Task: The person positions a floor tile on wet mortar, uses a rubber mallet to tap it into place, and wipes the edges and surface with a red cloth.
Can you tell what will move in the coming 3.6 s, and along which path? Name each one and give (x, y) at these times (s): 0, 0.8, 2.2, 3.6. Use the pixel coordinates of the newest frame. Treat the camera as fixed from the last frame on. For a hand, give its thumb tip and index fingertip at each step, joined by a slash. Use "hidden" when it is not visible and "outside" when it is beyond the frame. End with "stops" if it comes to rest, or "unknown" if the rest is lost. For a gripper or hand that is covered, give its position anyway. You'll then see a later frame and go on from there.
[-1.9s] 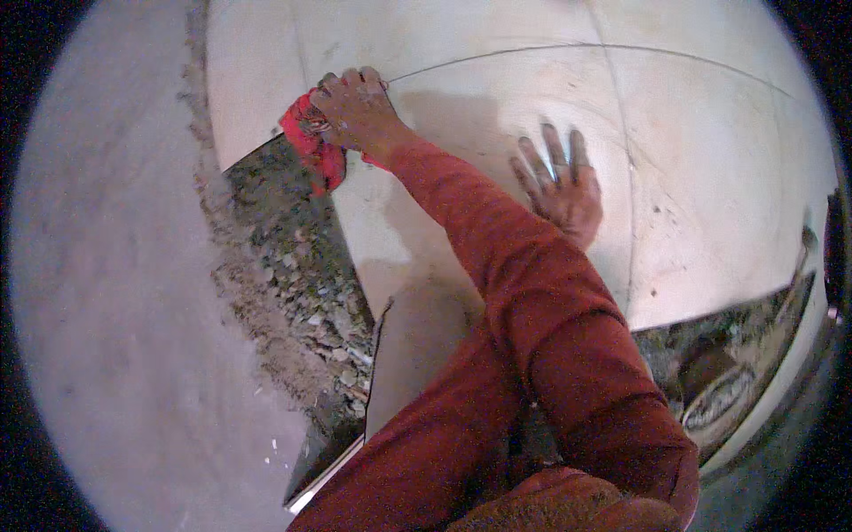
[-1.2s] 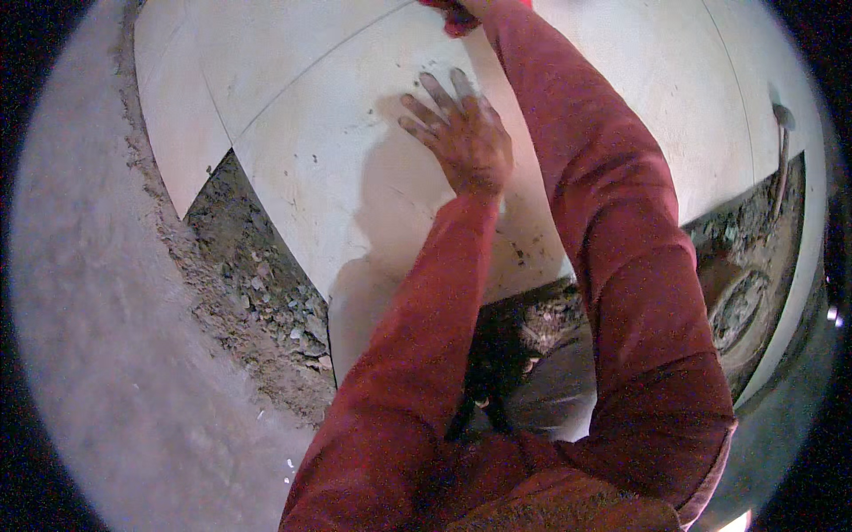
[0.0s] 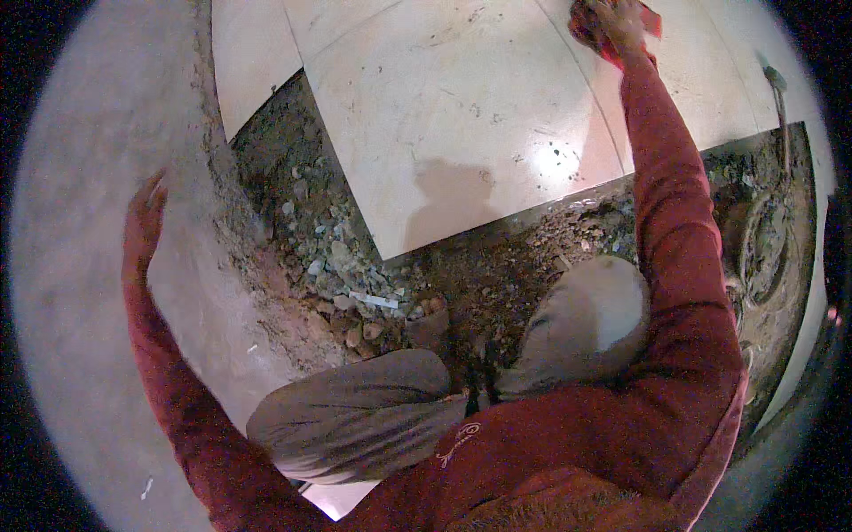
red patterned cloth: (603, 32) (509, 117) hidden (658, 43)
rubber mallet with wooden handle: (781, 110) (781, 110) hidden (771, 96)
left hand: (166, 190)/(165, 173) (200, 275)/(199, 251) (529, 103)/(513, 67) (524, 125)/(507, 89)
right hand: outside (505, 116)/(486, 108) (755, 91)/(767, 81) (749, 105)/(763, 110)

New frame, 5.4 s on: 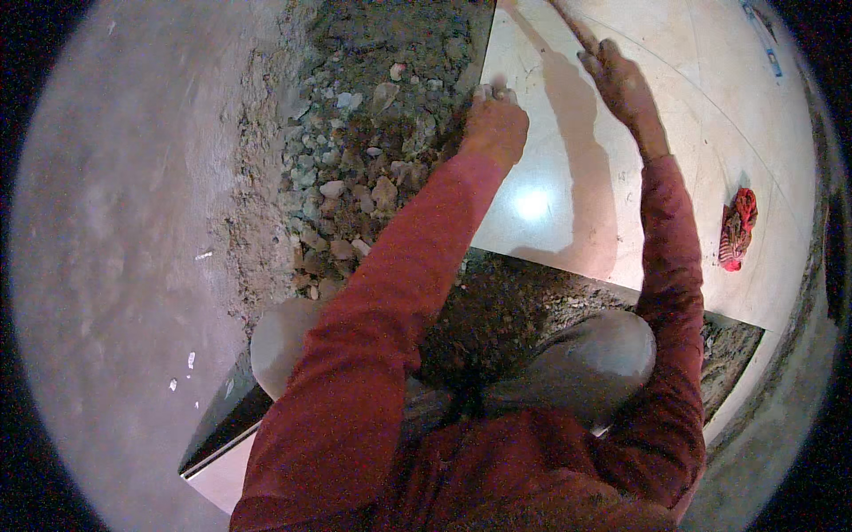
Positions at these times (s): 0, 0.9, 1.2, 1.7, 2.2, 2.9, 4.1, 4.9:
rubber mallet with wooden handle: (564, 16) (585, 36) (582, 34) (557, 32) (556, 64) (670, 237) (686, 112) (741, 196)
left hand: (509, 151)/(509, 93) (515, 153)/(514, 89) (511, 152)/(508, 90) (511, 152)/(506, 87) (512, 148)/(508, 86) (551, 211)/(577, 151) (588, 128)/(590, 74) (694, 110)/(696, 87)
right hand: (582, 64)/(601, 63) (576, 74)/(596, 75) (574, 75)/(591, 81) (575, 87)/(591, 84) (580, 130)/(593, 124) (636, 279)/(649, 282) (681, 146)/(682, 155) (733, 189)/(729, 194)

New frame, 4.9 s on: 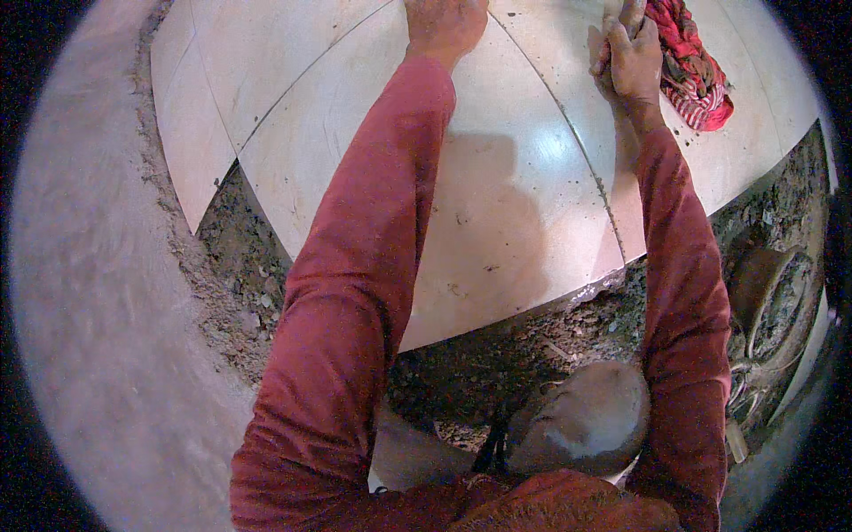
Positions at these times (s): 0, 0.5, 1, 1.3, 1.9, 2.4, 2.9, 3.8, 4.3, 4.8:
rubber mallet with wooden handle: (634, 11) outside outside (494, 1) (477, 44) (503, 33) (451, 16) (507, 184) (506, 163) (600, 256)
left hand: outside (409, 81)/(356, 28) (404, 78)/(353, 35) (410, 78)/(361, 37) (409, 76)/(356, 34) (402, 81)/(352, 35) (394, 83)/(350, 42) (410, 212)/(377, 129) (399, 200)/(377, 119) (413, 190)/(382, 110)
right hand: (613, 17)/(622, 25) (614, 20)/(619, 30) (522, 50)/(552, 42) (521, 66)/(551, 61) (519, 96)/(547, 87) (508, 110)/(541, 99) (501, 103)/(526, 78) (553, 270)/(572, 251) (553, 275)/(576, 253) (581, 317)/(602, 300)

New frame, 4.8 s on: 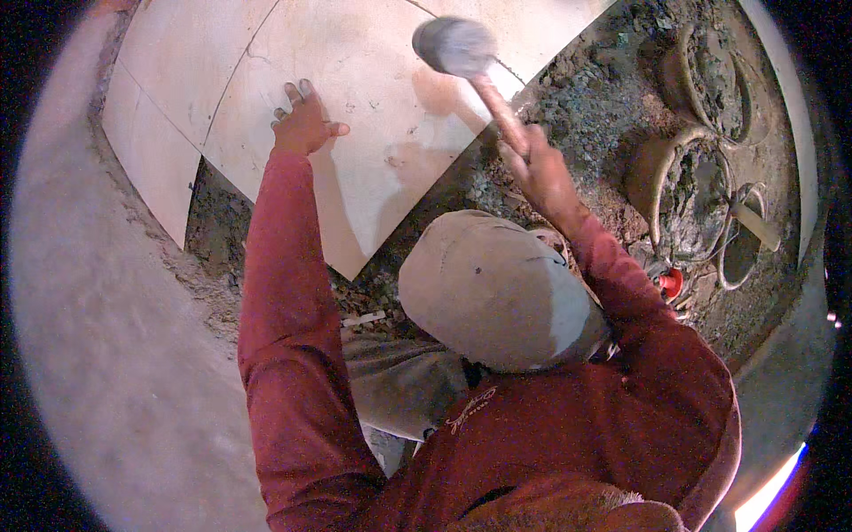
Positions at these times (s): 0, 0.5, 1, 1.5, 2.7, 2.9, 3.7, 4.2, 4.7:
red patterned cloth: hidden hidden hidden hidden (237, 6) (156, 167) outside outside (396, 27)
rubber mallet with wooden handle: (485, 88) (427, 73) (446, 47) (426, 107) (297, 90) stops
left hand: (344, 128)/(302, 81) (346, 126)/(306, 82) (345, 135)/(304, 91) (346, 126)/(305, 80) (349, 109)/(297, 114) (346, 116)/(299, 122) (351, 102)/(299, 107) (347, 111)/(295, 112) (346, 109)/(295, 110)
right hand: (498, 142)/(516, 130) (467, 135)/(486, 127) (480, 121)/(505, 108) (464, 146)/(483, 132) outside (167, 148)/(156, 149) outside outside (462, 32)/outside

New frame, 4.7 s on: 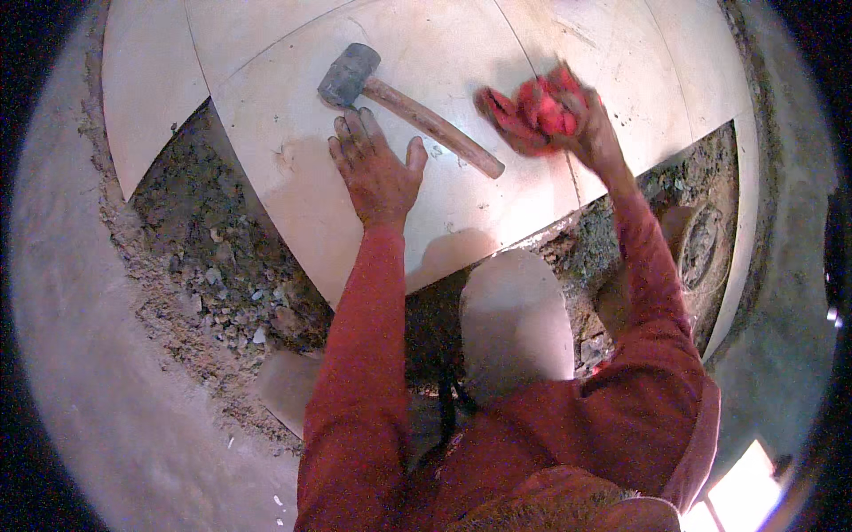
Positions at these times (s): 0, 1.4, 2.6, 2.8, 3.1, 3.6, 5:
red patterned cloth: (535, 110) (612, 60) outside outside outside (660, 56) (660, 56)
rubber mallet with wooden handle: (399, 105) (399, 105) (399, 105) (399, 105) (399, 105) (399, 105) (299, 43)
left hand: (415, 141)/(363, 112) (404, 141)/(353, 112) (395, 152)/(345, 123) (402, 152)/(353, 119) (410, 151)/(360, 118) (429, 133)/(375, 100) (350, 177)/(296, 134)
right hand: (553, 130)/(556, 87) (582, 78)/(603, 63) (270, 6)/outside outside (607, 12)/(609, 2) outside (338, 102)/(363, 87)

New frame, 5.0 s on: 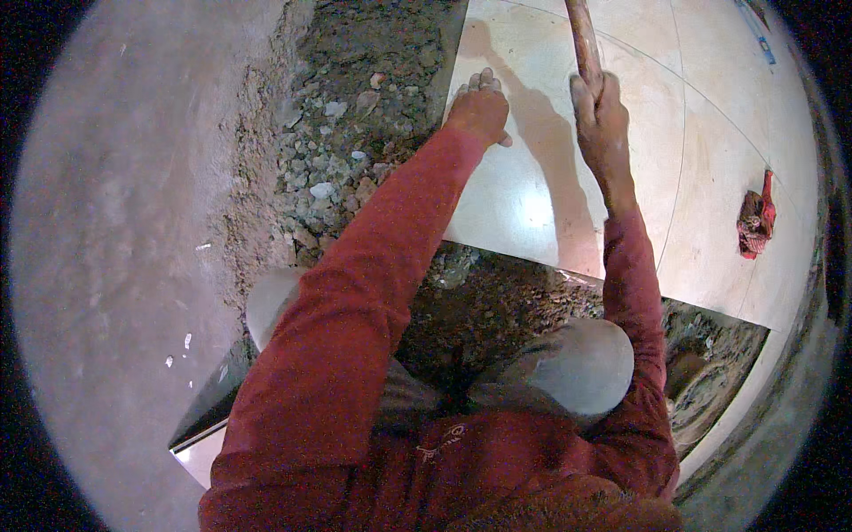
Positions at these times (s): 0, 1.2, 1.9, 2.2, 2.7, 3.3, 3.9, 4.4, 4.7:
rubber mallet with wooden handle: (580, 24) (515, 12) (540, 18) (516, 16) (538, 29) (596, 32) (653, 70) (659, 107) (703, 122)
left hand: (505, 144)/(491, 82) (498, 144)/(491, 96) (504, 145)/(492, 99) (503, 142)/(492, 92) (506, 144)/(494, 90) (507, 140)/(495, 96) (496, 137)/(482, 80) (487, 131)/(489, 87) (552, 154)/(568, 91)
right hand: (575, 77)/(586, 85) (538, 60)/(554, 66) (542, 72)/(556, 82) (541, 68)/(559, 74) (543, 75)/(558, 76) (580, 91)/(594, 100) (627, 127)/(637, 141) (639, 143)/(640, 155) (666, 157)/(673, 166)

